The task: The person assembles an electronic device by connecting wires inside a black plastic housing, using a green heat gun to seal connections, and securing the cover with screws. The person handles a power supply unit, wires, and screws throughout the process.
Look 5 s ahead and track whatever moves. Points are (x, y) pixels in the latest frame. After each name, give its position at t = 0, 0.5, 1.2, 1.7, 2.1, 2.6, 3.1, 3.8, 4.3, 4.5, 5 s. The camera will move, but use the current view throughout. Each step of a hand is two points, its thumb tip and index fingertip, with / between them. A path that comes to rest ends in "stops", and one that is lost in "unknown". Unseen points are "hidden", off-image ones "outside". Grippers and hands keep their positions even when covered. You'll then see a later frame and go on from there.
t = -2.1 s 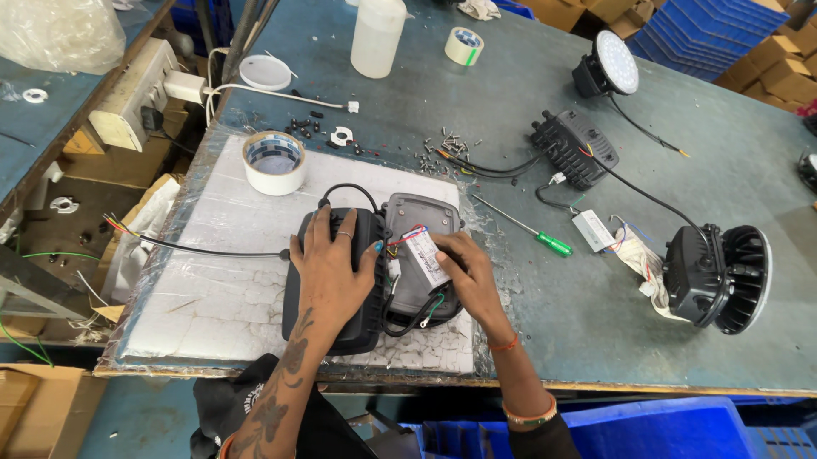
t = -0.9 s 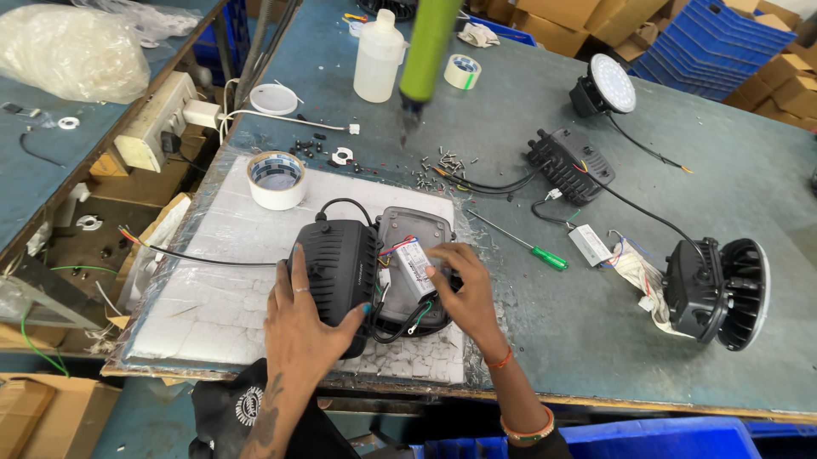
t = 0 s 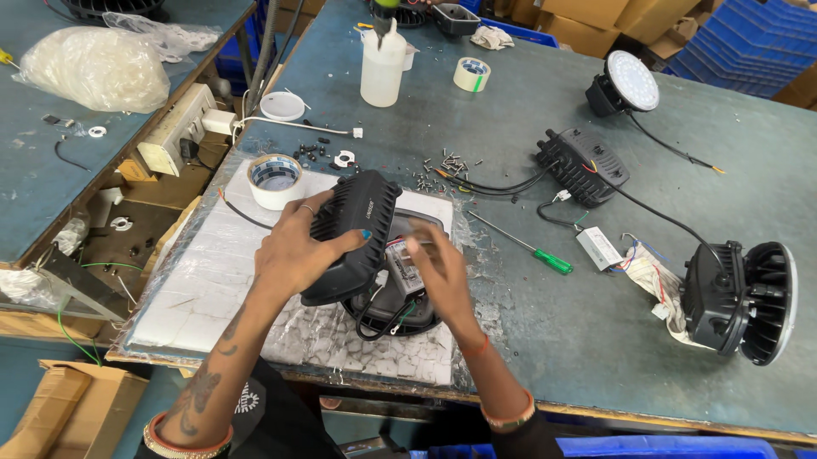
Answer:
black ribbed housing cover: (351, 233) (350, 225) (333, 215) (354, 225) (363, 227) (370, 228) (376, 234) (384, 239) (370, 228) (377, 233) (399, 224)
black power cable: (249, 218) (276, 256) (208, 264) (242, 253) (260, 255) (263, 260) (263, 264) (301, 279) (238, 276) stops
left hand: (362, 240)/(325, 192) (265, 248)/(275, 209) (275, 243)/(282, 233) (276, 253)/(286, 244) (270, 260)/(280, 249) (270, 263)/(280, 252) (266, 269)/(276, 258) (294, 288)/(300, 244) (389, 288)/(369, 201) (384, 293)/(378, 212) (416, 326)/(444, 272)
right hand: (409, 244)/(407, 224) (379, 182)/(364, 176) (366, 174)/(362, 168) (391, 189)/(392, 169) (406, 193)/(401, 178) (411, 194)/(404, 181) (417, 202)/(410, 186) (420, 203)/(411, 182) (396, 188)/(383, 175) (417, 194)/(398, 183) (405, 242)/(412, 201)

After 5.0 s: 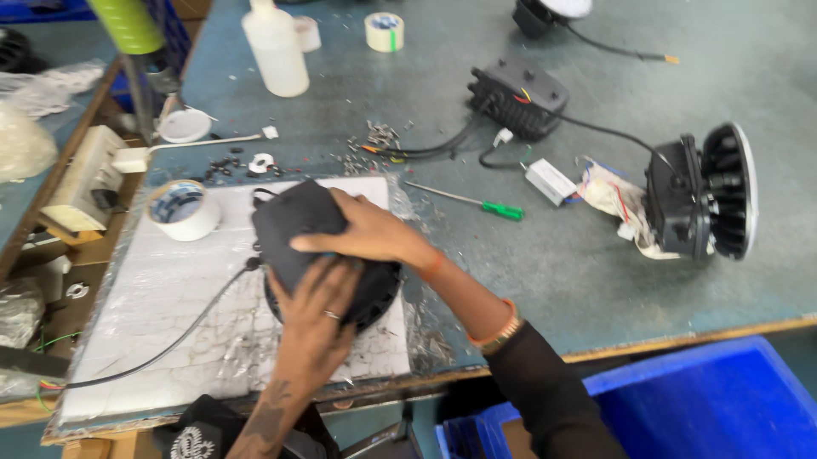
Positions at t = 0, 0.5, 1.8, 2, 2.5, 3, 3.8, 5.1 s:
black ribbed housing cover: (301, 229) (337, 249) (375, 249) (371, 252) (368, 257) (370, 257) (368, 245) (369, 238)
round black finned lamp body: (342, 287) (309, 265) (364, 278) stops
left hand: (349, 327)/(356, 267) (322, 336)/(335, 286) (289, 193)/(292, 174) (312, 175)/(322, 181) (318, 181)/(313, 190) (314, 182)/(315, 186) (284, 297)/(283, 276) (307, 291)/(298, 248)
right hand: (308, 247)/(323, 200) (362, 205)/(352, 204) (385, 201)/(374, 212) (382, 203)/(373, 209) (377, 204)/(373, 198) (382, 206)/(377, 198) (379, 200)/(362, 212) (386, 196)/(372, 203)

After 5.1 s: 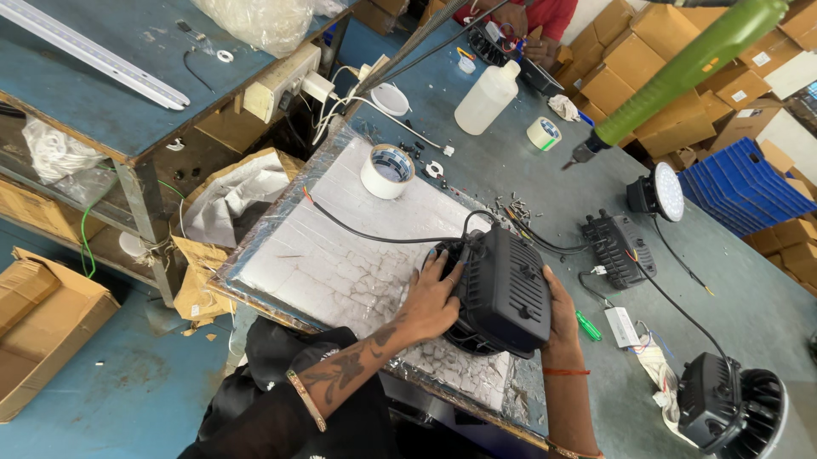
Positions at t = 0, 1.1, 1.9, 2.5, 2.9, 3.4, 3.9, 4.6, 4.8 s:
black ribbed housing cover: (507, 288) (525, 288) (536, 291) (542, 295) (524, 288) (529, 294) (517, 292) (536, 299) (557, 303)
round black finned lamp body: (457, 300) (457, 300) (457, 300) (457, 300) (457, 300) (457, 300) (457, 300) (457, 276) (483, 262)
left hand: (451, 301)/(455, 262) (493, 336)/(546, 307) (504, 334)/(559, 302) (517, 336)/(566, 304) (508, 342)/(558, 314) (492, 348)/(539, 326) (506, 367)/(534, 318) (542, 319)/(533, 277) (555, 317)/(555, 276)
right hand: (548, 269)/(528, 265) (554, 322)/(559, 315) (492, 339)/(494, 334) (532, 326)/(528, 322) (523, 308)/(534, 304) (554, 349)/(552, 335) (547, 257)/(530, 243) (567, 280)/(542, 270) (600, 295)/(574, 276)

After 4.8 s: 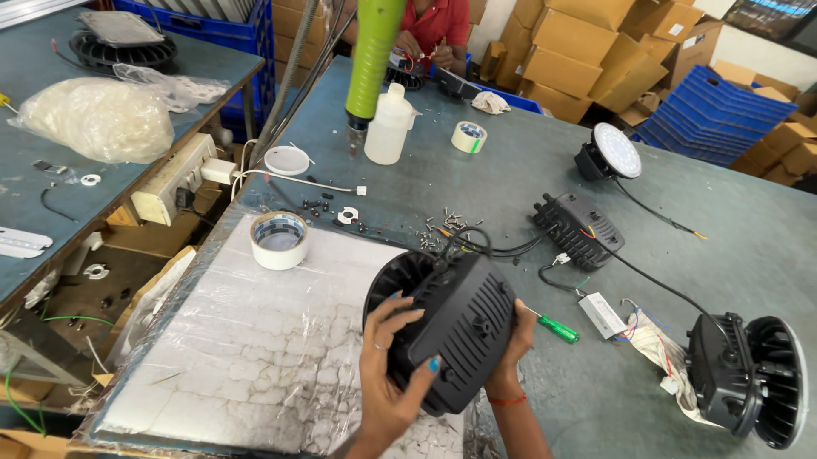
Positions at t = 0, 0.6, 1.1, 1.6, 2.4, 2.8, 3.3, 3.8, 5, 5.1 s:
black ribbed housing cover: (460, 331) (400, 325) (405, 344) (389, 349) (373, 359) (398, 380) (413, 311) (388, 330) (403, 327) (402, 326)
round black finned lamp body: (402, 300) (388, 388) (385, 401) (382, 409) (364, 414) (386, 320) (385, 381) (355, 395) stops
left hand: (431, 360)/(418, 314) (355, 286)/(370, 277) (402, 342)/(391, 298) (401, 301)/(382, 294) (418, 297)/(398, 314) (423, 302)/(374, 297) (375, 367)/(355, 346) (393, 457)/(368, 425) (392, 366)/(404, 280) (392, 365)/(403, 281)
right hand: (522, 300)/(491, 287) (476, 347)/(470, 322) (468, 366)/(459, 343) (421, 442)/(443, 408) (429, 417)/(417, 413) (464, 402)/(450, 383) (403, 249)/(396, 251) (362, 275)/(367, 264) (384, 435)/(372, 402) (383, 427)/(368, 393)

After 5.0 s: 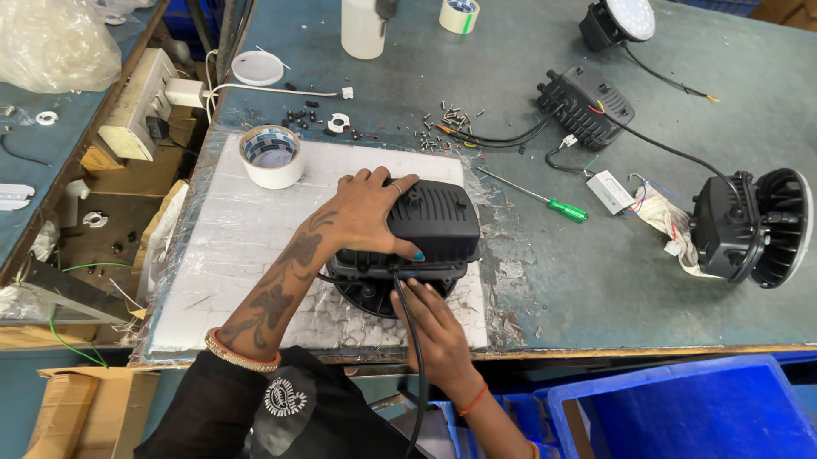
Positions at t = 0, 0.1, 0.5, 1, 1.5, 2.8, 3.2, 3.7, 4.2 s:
left hand: (411, 260)/(409, 178) (411, 260)/(408, 179) (412, 260)/(407, 179) (399, 271)/(410, 182) (396, 277)/(411, 188) (406, 259)/(405, 177) (403, 259)/(404, 178) (402, 261)/(405, 178) (399, 267)/(409, 181)
right hand: (413, 320)/(398, 294) (411, 314)/(393, 287) (396, 307)/(405, 274) (416, 295)/(418, 272) (442, 302)/(440, 285) (400, 301)/(395, 278) (388, 308)/(392, 279) (403, 298)/(403, 271) (419, 291)/(410, 269)

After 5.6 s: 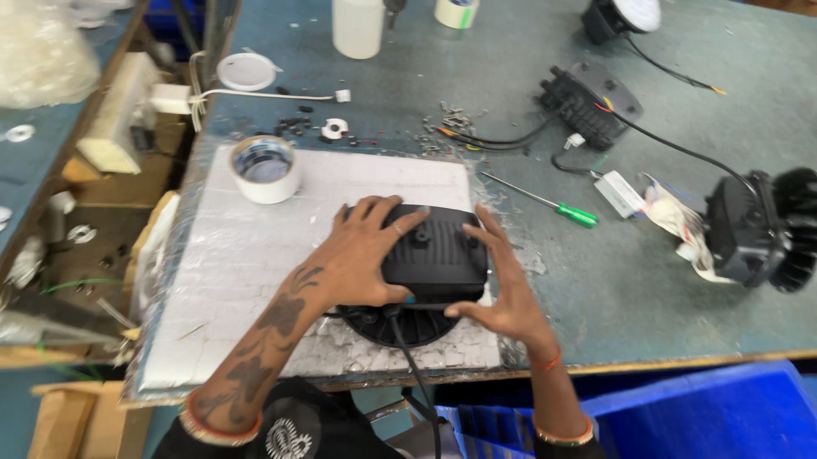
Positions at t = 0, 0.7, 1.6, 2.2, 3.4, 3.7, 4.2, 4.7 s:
black ribbed housing cover: (419, 252) (393, 248) (417, 253) (423, 260) (408, 257) (394, 260) (384, 255) (379, 264)
round black finned lamp body: (401, 319) (401, 319) (401, 319) (401, 319) (401, 319) (401, 319) (401, 319) (367, 271)
left hand: (403, 299)/(424, 210) (349, 298)/(356, 303) (421, 289)/(407, 210) (410, 310)/(415, 217) (408, 310)/(402, 223) (333, 223)/(339, 194) (331, 296)/(332, 297) (278, 281)/(279, 249)
right hand: (441, 316)/(467, 222) (411, 294)/(411, 218) (454, 306)/(480, 221) (444, 322)/(479, 251) (403, 257)/(398, 199) (400, 252)/(387, 206) (396, 240)/(376, 199) (397, 248)/(379, 209)

